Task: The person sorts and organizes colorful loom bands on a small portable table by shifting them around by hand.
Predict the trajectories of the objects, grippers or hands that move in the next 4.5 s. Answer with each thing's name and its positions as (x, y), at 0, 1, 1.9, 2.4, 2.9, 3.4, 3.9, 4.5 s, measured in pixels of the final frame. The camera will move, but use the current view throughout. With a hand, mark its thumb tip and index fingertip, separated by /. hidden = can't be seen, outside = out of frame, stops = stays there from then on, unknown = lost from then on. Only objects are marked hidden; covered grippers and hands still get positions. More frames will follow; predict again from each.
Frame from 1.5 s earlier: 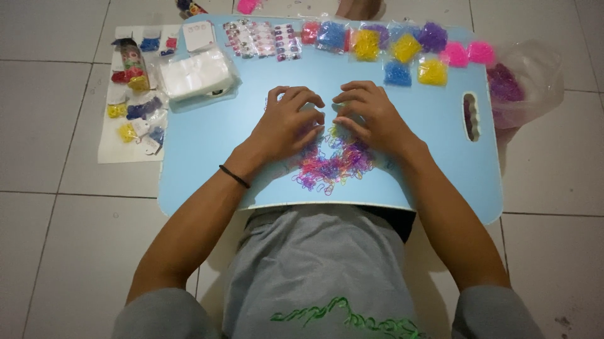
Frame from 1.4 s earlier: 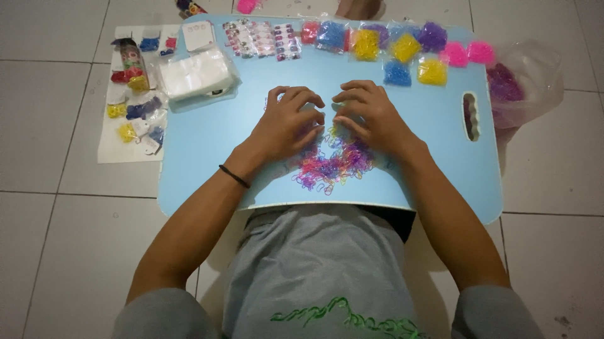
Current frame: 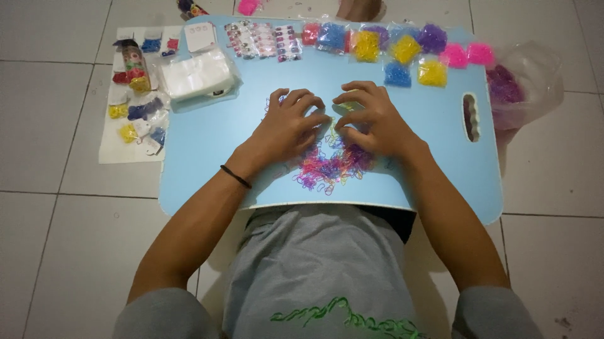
right hand: (339, 127)/(337, 131) (343, 121)/(338, 121) (344, 120)/(333, 119) (346, 120)/(337, 121) (352, 116)/(344, 119) (347, 120)/(333, 118) stops

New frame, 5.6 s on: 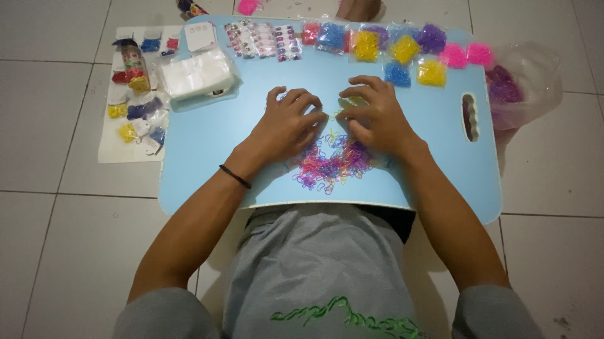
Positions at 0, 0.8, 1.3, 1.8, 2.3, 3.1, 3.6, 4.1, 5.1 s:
right hand: (348, 116)/(340, 120) (347, 116)/(336, 114) (357, 108)/(349, 113) (358, 111)/(345, 113) (352, 119)/(338, 121) (359, 104)/(352, 104) (373, 90)/(372, 86) (359, 104)/(360, 80) (354, 93)/(350, 77)

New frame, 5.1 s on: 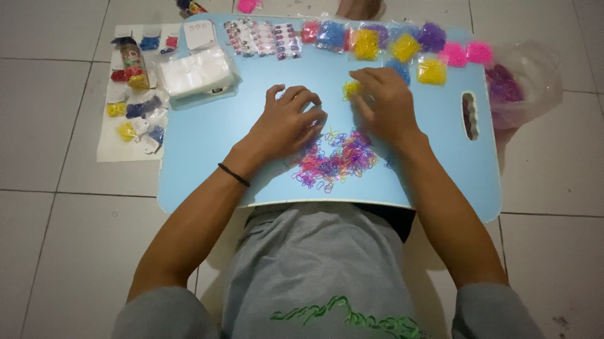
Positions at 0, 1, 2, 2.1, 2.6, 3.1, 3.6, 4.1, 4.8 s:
left hand: (316, 125)/(323, 119) (316, 132)/(331, 127) (312, 125)/(327, 114) (311, 125)/(326, 113) (312, 127)/(324, 115) (319, 141)/(330, 139) (317, 143)/(331, 140) (317, 139)/(333, 132) (317, 135)/(328, 135)
right hand: (353, 92)/(349, 75) (341, 121)/(341, 121) (341, 120)/(332, 118) (339, 125)/(328, 121) (355, 110)/(346, 102) (355, 118)/(349, 118) (345, 137)/(345, 138) (347, 134)/(344, 131) (348, 130)/(342, 127)

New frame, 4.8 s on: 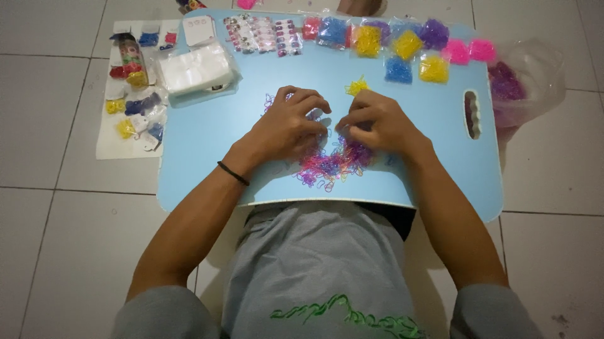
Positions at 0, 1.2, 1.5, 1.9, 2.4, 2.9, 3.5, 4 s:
right hand: (349, 128)/(343, 125) (363, 91)/(367, 94) (348, 119)/(347, 116) (345, 136)/(345, 136) (344, 137)/(343, 136) (342, 141)/(341, 134) (344, 133)/(341, 132) (345, 129)/(342, 129)

